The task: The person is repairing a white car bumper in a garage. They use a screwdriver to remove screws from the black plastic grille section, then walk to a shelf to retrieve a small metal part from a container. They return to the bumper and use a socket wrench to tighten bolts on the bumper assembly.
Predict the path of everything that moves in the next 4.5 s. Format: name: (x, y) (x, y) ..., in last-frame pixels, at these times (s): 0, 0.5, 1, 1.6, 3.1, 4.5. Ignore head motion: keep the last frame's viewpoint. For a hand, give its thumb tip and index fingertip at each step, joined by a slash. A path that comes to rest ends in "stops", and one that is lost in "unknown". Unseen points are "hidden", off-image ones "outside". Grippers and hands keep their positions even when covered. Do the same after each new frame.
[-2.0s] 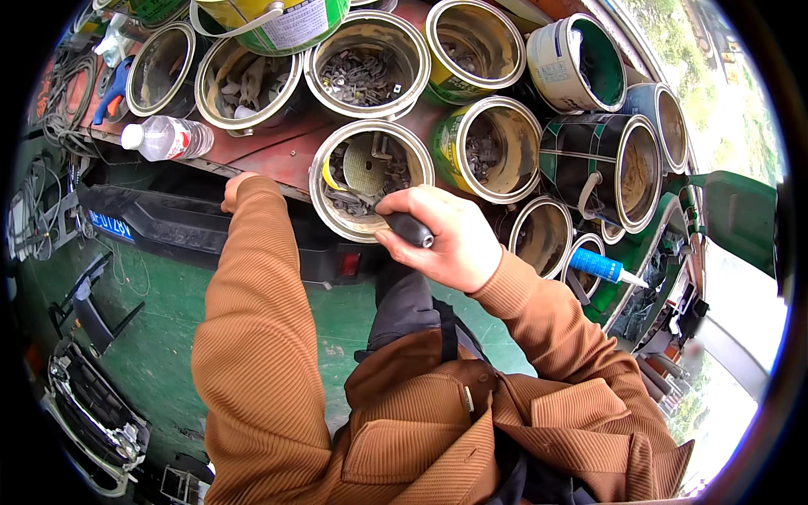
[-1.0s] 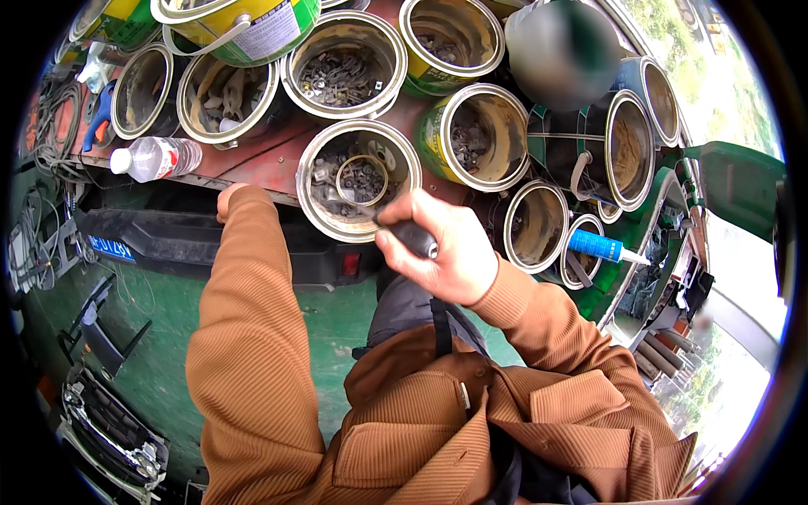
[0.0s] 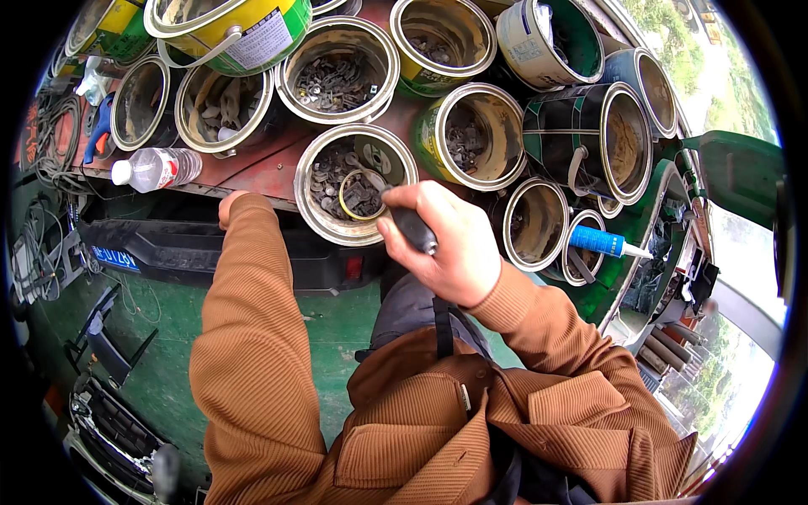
long screwdriver with black handle: (398, 212) (404, 211) (399, 222) (414, 195) (461, 171) (393, 82)
right hand: (387, 232)/(394, 205) (398, 231)/(404, 206) (393, 237)/(401, 215) (411, 217)/(413, 188) (470, 191)/(471, 167) (391, 105)/(395, 77)

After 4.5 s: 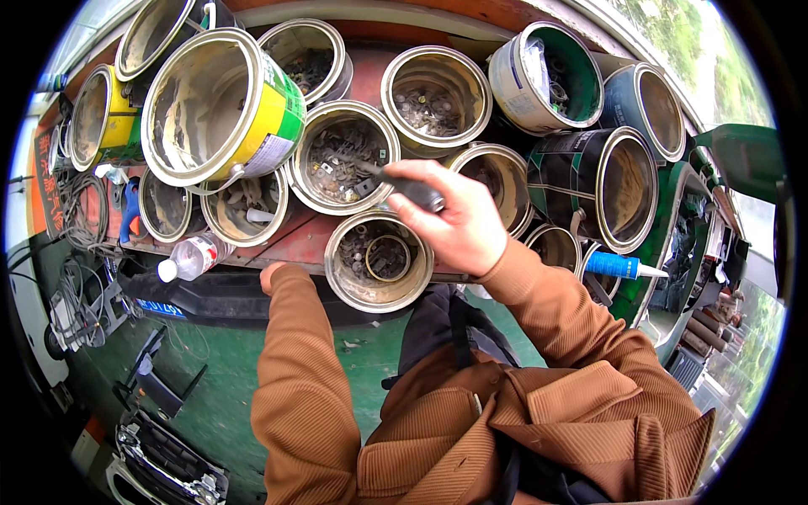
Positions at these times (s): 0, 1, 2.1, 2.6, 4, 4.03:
long screwdriver with black handle: (391, 181) (440, 264) (554, 341) (499, 356) (354, 465) (362, 464)
left hand: (286, 278)/(286, 279) (275, 276)/(272, 278) (311, 370)/(309, 357) (403, 465)/(405, 461) (342, 468)/(343, 467) (350, 468)/(351, 467)
right hand: (394, 206)/(393, 173) (440, 296)/(441, 262) (569, 352)/(566, 334) (500, 363)/(492, 351) (283, 473)/(282, 468) (275, 473)/(275, 468)

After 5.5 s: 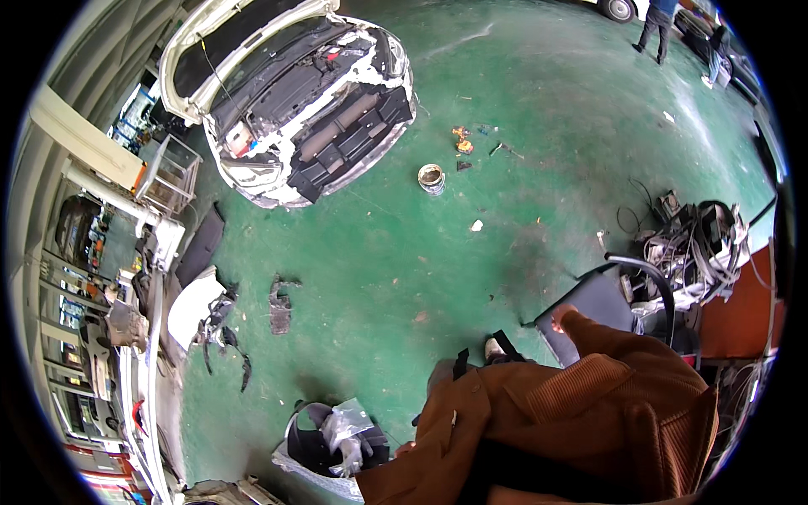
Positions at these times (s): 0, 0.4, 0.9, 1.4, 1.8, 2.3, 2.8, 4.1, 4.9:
long screwdriver with black handle: hidden (397, 347) (365, 233) hidden hidden hidden hidden (333, 213) (320, 233)
socket wrench with dark grip and ratchet handle: (504, 148) (504, 148) (504, 148) (504, 148) (504, 148) (512, 156) (513, 162) (361, 135) (318, 210)
left hand: (417, 441)/(417, 443) (409, 352)/(406, 353) (368, 215)/(366, 218) (389, 236)/(388, 238) (343, 177)/(344, 175) (361, 170)/(363, 169) (356, 181)/(358, 181) (335, 206)/(338, 209) (319, 228)/(322, 229)
right hand: (554, 325)/(557, 329) (532, 284)/(533, 289) (527, 240)/(525, 249) (504, 174)/(508, 181) (500, 162)/(504, 164) (503, 169)/(505, 170) (500, 180)/(502, 181) (370, 148)/(370, 146) (331, 215)/(332, 219)

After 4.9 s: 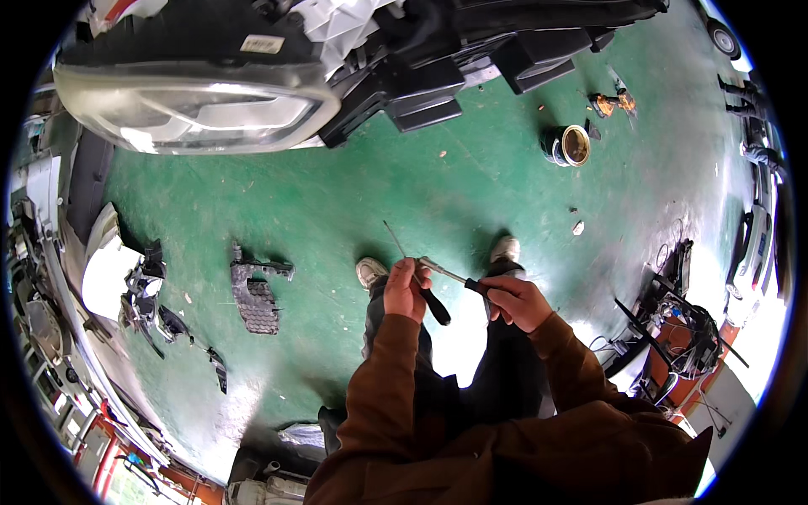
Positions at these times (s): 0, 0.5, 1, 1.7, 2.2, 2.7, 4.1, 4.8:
long screwdriver with black handle: (417, 280) (337, 240) (309, 207) (333, 187) (350, 161) (352, 162) (358, 160) (360, 163)
socket wrench with dark grip and ratchet handle: (470, 284) (386, 232) (366, 197) (406, 178) (400, 175) (394, 178) (397, 172) (401, 172)
left hand: (409, 261)/(413, 262) (329, 224)/(334, 223) (296, 200)/(300, 194) (321, 167)/(311, 157) (335, 133)/(334, 136) (338, 131)/(335, 134) (352, 129)/(340, 124) (355, 130)/(345, 124)
right hand: (492, 292)/(480, 287) (417, 229)/(402, 229) (392, 188)/(374, 185) (430, 182)/(409, 173) (418, 178)/(401, 171) (406, 188)/(402, 170) (424, 185)/(421, 173) (429, 183)/(413, 179)

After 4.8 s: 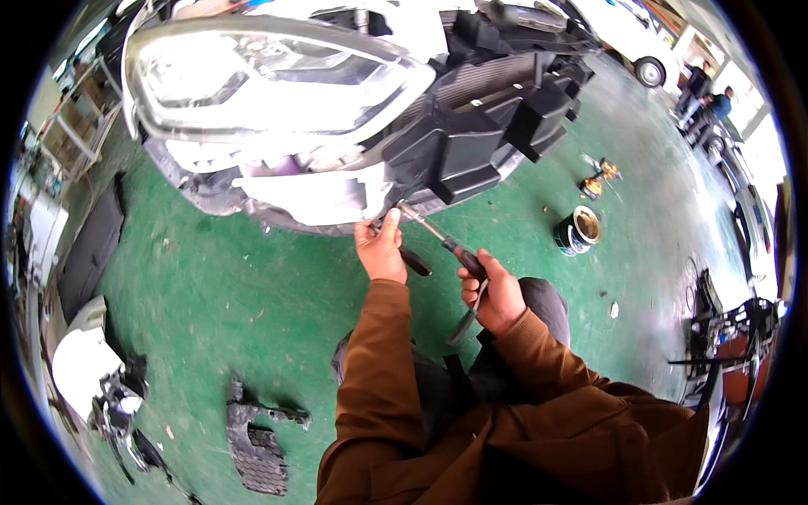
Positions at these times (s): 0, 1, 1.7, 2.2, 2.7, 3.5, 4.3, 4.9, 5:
long screwdriver with black handle: (400, 251) (391, 252) (393, 248) (393, 248) (395, 249) (402, 273) (360, 235) (416, 258) (419, 257)
socket wrench with dark grip and ratchet handle: (451, 245) (439, 253) (433, 249) (436, 248) (438, 248) (447, 244) (458, 245) (440, 263) (439, 264)
left hand: (394, 211)/(382, 209) (373, 213)/(365, 217) (374, 211)/(369, 213) (377, 213)/(369, 214) (378, 215)/(374, 218) (397, 223)/(378, 223) (410, 212)/(392, 209) (405, 225)/(419, 220) (403, 225)/(417, 223)
right hand: (481, 252)/(463, 254) (466, 246)/(448, 253) (449, 266)/(442, 255) (445, 278)/(448, 257) (451, 268)/(448, 253) (464, 260)/(461, 250) (467, 264)/(466, 250) (452, 265)/(443, 261) (449, 267)/(439, 264)

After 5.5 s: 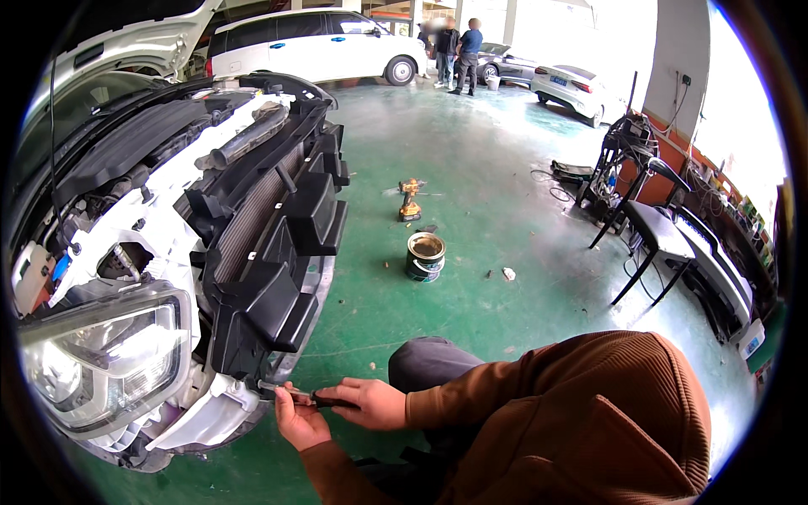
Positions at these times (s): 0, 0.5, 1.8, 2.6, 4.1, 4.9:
long screwdriver with black handle: (308, 401) (300, 400) (296, 429) (301, 453) (301, 453) hidden
socket wrench with dark grip and ratchet handle: (316, 399) (311, 396) (326, 382) (331, 374) (322, 380) (322, 380)
left hand: (275, 392)/(287, 384) (265, 390)/(277, 379) (290, 389)/(303, 400) (279, 389)/(284, 391) (270, 378)/(284, 364) (268, 381)/(276, 365)
right hand: (339, 411)/(323, 392) (335, 404)/(321, 384) (344, 390)/(334, 375) (345, 367)/(341, 376) (343, 384)/(321, 369) (352, 391)/(328, 373)

